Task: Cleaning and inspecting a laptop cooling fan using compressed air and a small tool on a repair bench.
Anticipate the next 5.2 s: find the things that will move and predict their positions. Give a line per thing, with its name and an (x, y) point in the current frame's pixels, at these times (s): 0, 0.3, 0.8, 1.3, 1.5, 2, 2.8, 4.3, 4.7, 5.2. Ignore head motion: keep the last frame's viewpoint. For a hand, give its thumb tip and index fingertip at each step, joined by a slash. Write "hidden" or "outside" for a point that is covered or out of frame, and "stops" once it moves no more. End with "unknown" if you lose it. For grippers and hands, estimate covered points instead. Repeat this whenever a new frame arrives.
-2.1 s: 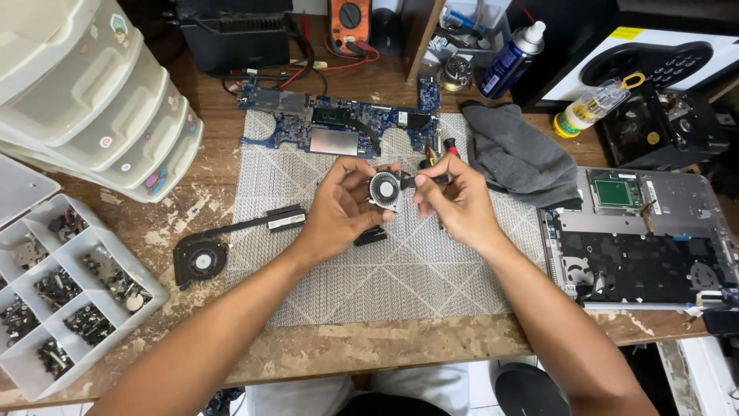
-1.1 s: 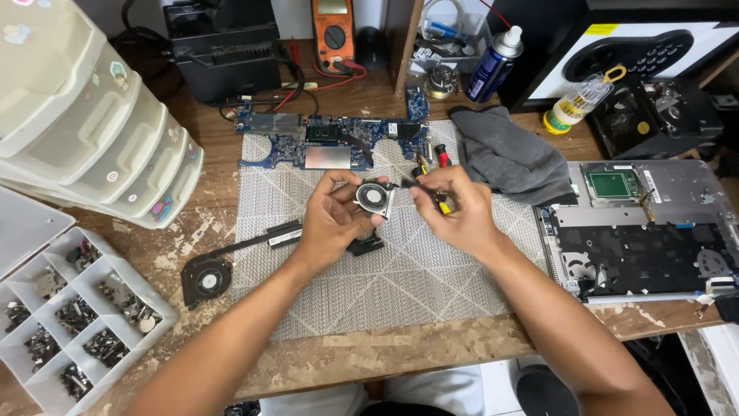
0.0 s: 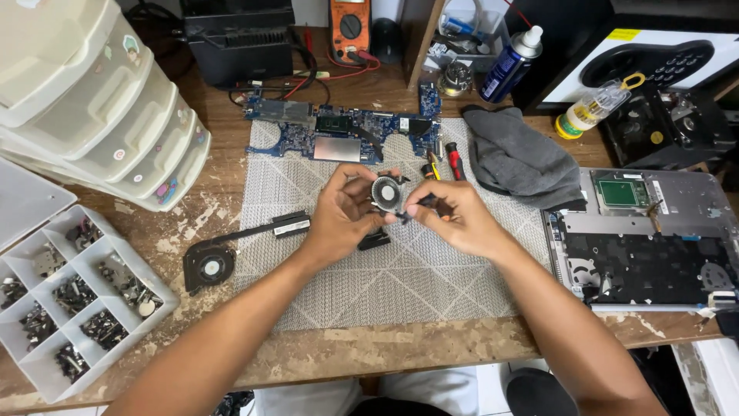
small silver laptop cooling fan: (387, 193) (390, 196) (379, 187) (375, 186) (376, 186) (376, 188) (378, 188) (385, 188) (379, 183) (376, 182)
small black brush: (420, 206) (422, 204) (434, 220) (450, 214) (436, 224) (433, 230) (438, 224) (422, 216) stops
yellow-handled brush: (433, 169) (433, 169) (433, 169) (433, 169) (433, 169) (433, 169) (433, 169) (436, 158) (422, 177) (413, 187)
left hand: (399, 219)/(377, 178) (401, 223)/(381, 181) (394, 209)/(365, 179) (393, 204)/(359, 178) (391, 206)/(361, 177) (392, 209)/(360, 180) (392, 207)/(363, 179) (387, 210)/(366, 157) (380, 207)/(365, 156) (374, 188)/(375, 171)
right hand: (413, 212)/(406, 213) (410, 211)/(401, 210) (429, 214)/(404, 173) (444, 208)/(433, 190) (429, 218)/(407, 176) (427, 226)/(400, 178) (429, 219)/(425, 209) (449, 180)/(442, 170) (430, 182)/(435, 181) (426, 189)/(434, 193)

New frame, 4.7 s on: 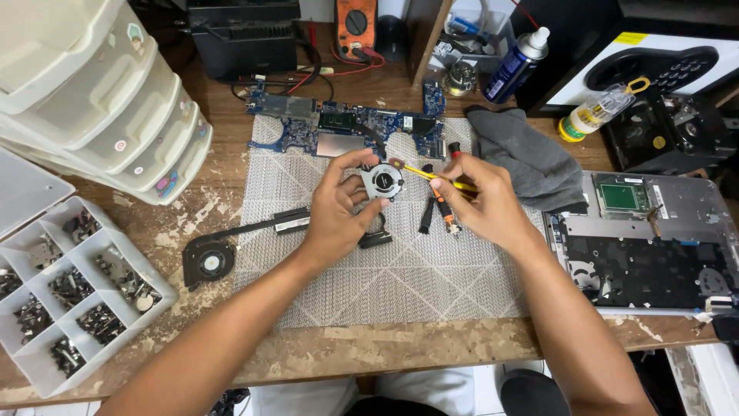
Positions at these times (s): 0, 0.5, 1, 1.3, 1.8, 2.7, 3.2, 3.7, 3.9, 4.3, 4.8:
small silver laptop cooling fan: (383, 181) (380, 180) (383, 197) (383, 206) (388, 215) (384, 211) (381, 201) stops
yellow-handled brush: (430, 176) (421, 185) (420, 188) (424, 196) (428, 204) (406, 200) (423, 191) (426, 195) (435, 175) (430, 180) (422, 191)
left hand: (384, 205)/(371, 154) (379, 186)/(379, 169) (387, 206)/(396, 190) (386, 211)/(396, 201) (390, 223)/(402, 210) (390, 221)/(399, 205) (389, 211)/(397, 194) (395, 207)/(397, 189) (393, 204)/(393, 192) (389, 199)/(386, 192) (390, 200)/(376, 194)
right hand: (435, 181)/(440, 180) (430, 188)/(438, 193) (429, 190)/(439, 195) (434, 197)/(445, 201) (435, 204)/(446, 207) (409, 202)/(423, 207) (429, 196)/(440, 200) (429, 197)/(445, 196) (442, 178)/(456, 184) (435, 178)/(454, 188) (424, 191)/(437, 198)

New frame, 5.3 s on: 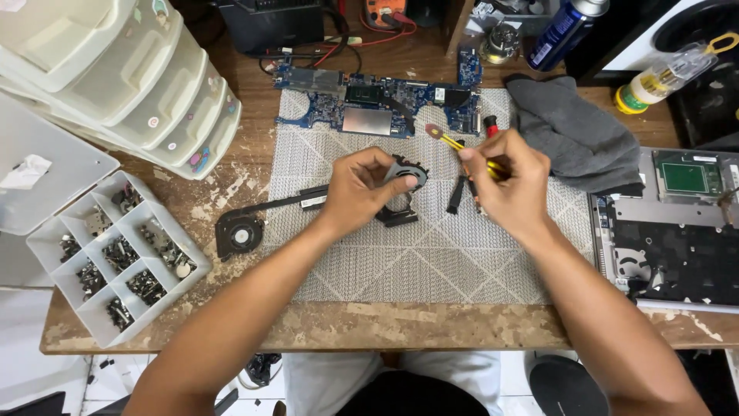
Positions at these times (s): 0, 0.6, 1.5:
yellow-handled brush: (461, 148) (438, 173) (451, 167)
left hand: (413, 183)/(400, 179) (417, 185)/(405, 175) (408, 177)/(389, 168)
right hand: (464, 149)/(477, 164) (438, 169)/(459, 179) (449, 166)/(470, 184)

